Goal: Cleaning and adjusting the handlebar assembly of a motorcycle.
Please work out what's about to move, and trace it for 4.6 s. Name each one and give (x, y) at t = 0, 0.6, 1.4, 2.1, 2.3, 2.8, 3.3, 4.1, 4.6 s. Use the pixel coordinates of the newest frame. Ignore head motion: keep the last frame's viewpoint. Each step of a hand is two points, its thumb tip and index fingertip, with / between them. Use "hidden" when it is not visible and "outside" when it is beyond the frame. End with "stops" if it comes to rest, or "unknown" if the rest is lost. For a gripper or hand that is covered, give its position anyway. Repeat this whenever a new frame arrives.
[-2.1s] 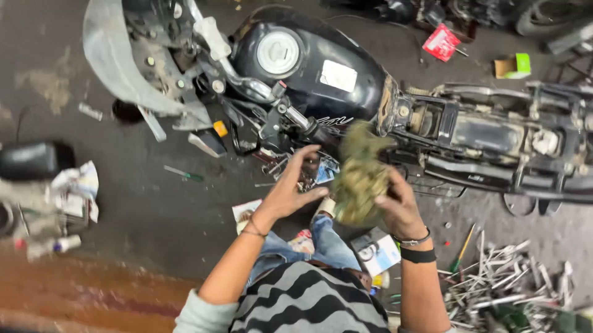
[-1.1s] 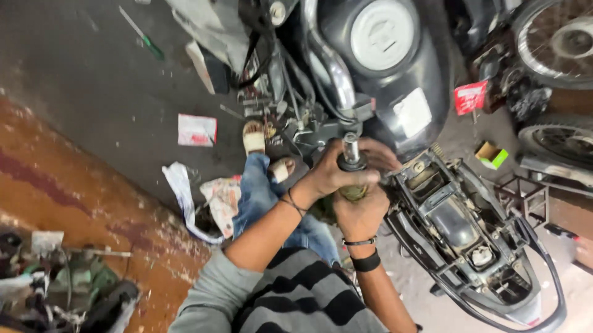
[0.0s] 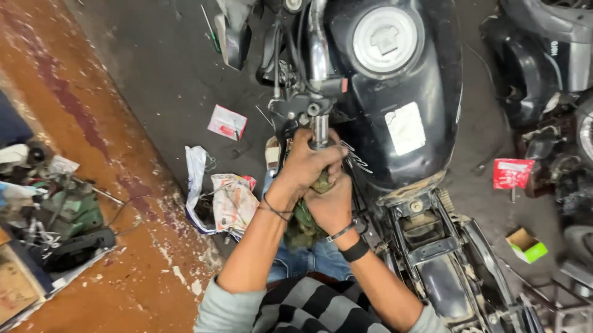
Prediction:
green camouflage rag: (308, 211) (303, 231) (296, 230) (277, 229) (272, 214) (271, 234) (272, 216) (275, 213) (268, 213)
left hand: (341, 148)/(334, 150) (331, 131)/(323, 148) (323, 131)/(315, 146) (310, 135)/(303, 147) (312, 139)/(303, 149) (314, 145)/(308, 155) (303, 157)/(293, 156) (299, 159)/(290, 161) (306, 140)/(295, 148)
right hand: (303, 184)/(309, 179) (302, 188)/(309, 158) (295, 189)/(301, 158) (277, 186)/(281, 158) (276, 177)/(280, 169) (267, 193)/(281, 158) (280, 187)/(290, 182) (285, 185)/(297, 182) (272, 182)/(283, 170)

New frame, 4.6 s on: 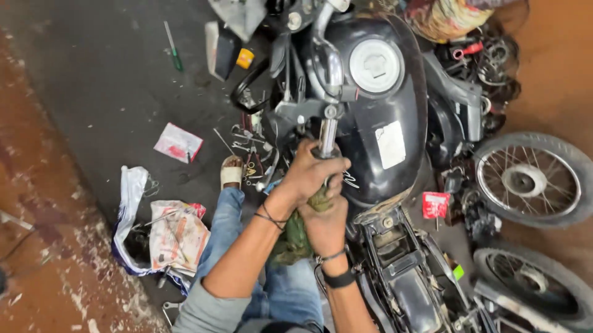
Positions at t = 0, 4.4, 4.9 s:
left hand: (346, 160)/(335, 167) (280, 244)/(276, 237) (377, 225)/(369, 220)

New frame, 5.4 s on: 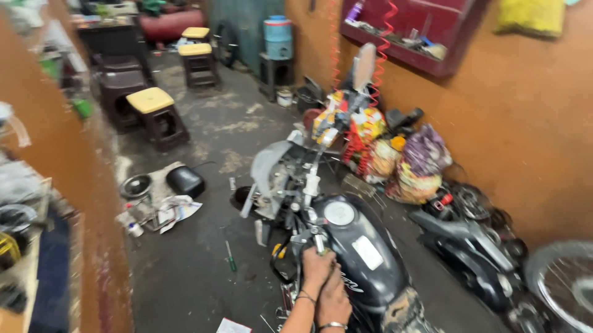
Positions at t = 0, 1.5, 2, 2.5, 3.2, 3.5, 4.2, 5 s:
green camouflage rag: hidden hidden outside (322, 292) (321, 299) (325, 301) (325, 316) (351, 332)

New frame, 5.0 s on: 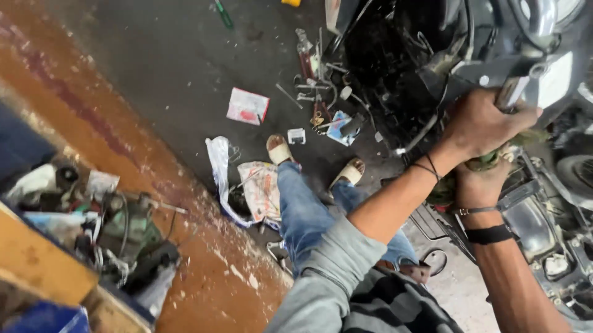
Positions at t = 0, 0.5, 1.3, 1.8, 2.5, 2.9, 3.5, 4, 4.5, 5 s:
green camouflage rag: (473, 168) (453, 150) (432, 179) (446, 176) (454, 186) (479, 119) (474, 134) (489, 122) (497, 129) (462, 139)
left hand: (533, 116)/(515, 129) (495, 124)/(488, 122) (486, 102)/(465, 109) (502, 121)/(486, 125) (475, 152)/(466, 104) (465, 139)/(465, 113) (453, 141)/(451, 136) (456, 138)/(454, 133) (461, 143)/(456, 134) (455, 177)/(456, 168)
right hand: (451, 154)/(462, 147) (435, 150)/(445, 149) (415, 161)/(400, 142) (425, 169)/(433, 142) (451, 192)/(458, 175) (464, 146)/(474, 124) (462, 131)/(471, 125) (485, 121)/(479, 113) (499, 135)/(487, 117) (449, 150)/(453, 137)

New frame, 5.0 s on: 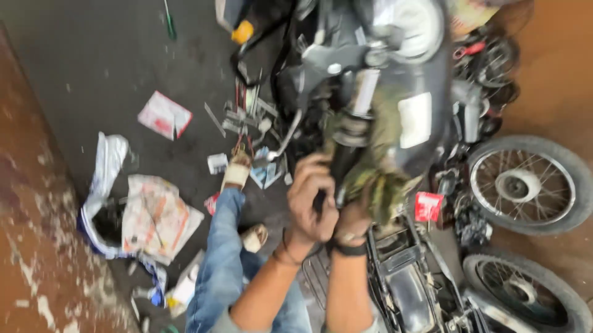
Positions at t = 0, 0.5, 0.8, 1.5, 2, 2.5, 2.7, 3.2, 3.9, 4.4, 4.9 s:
green camouflage rag: (378, 171) (382, 248) (252, 229) outside outside outside outside outside outside outside outside
left hand: (336, 200)/(338, 189) (320, 254)/(314, 229) (246, 253)/(229, 166) unknown
right hand: (364, 181)/(371, 168) (374, 249)/(393, 222) (256, 271)/(262, 177) outside outside outside outside outside outside outside outside

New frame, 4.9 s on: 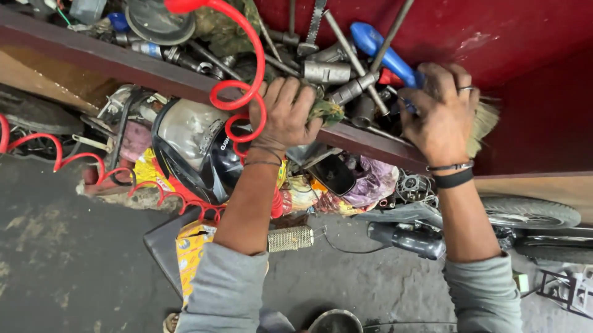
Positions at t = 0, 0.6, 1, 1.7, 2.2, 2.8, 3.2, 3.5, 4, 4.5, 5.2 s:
green camouflage rag: (322, 110) (324, 115) (328, 119) (333, 115) (323, 116) (327, 112) (325, 119) (326, 119) (329, 122) (323, 127) (322, 128)
blue-handled paintbrush: (424, 91) (430, 92) (437, 92) (428, 92) (410, 91) (445, 93) (417, 111) (419, 118) (429, 118) (421, 122) (411, 128)
left hand: (317, 117)/(307, 97) (318, 121)/(308, 101) (324, 124)/(316, 101) (325, 128)/(317, 104) (320, 126)/(310, 103) (317, 119)/(309, 98) (318, 126)/(309, 105) (318, 126)/(309, 106) (321, 129)/(314, 107) (317, 130)/(311, 110) (314, 136)/(308, 114)
right hand: (404, 114)/(406, 102) (427, 105)/(425, 100) (440, 107)/(439, 105) (431, 100)/(432, 93) (407, 105)/(407, 98) (422, 111)/(434, 103) (419, 119)/(418, 108) (428, 133)/(424, 123) (435, 144)/(432, 134) (428, 148)/(425, 138) (441, 149)/(442, 148)

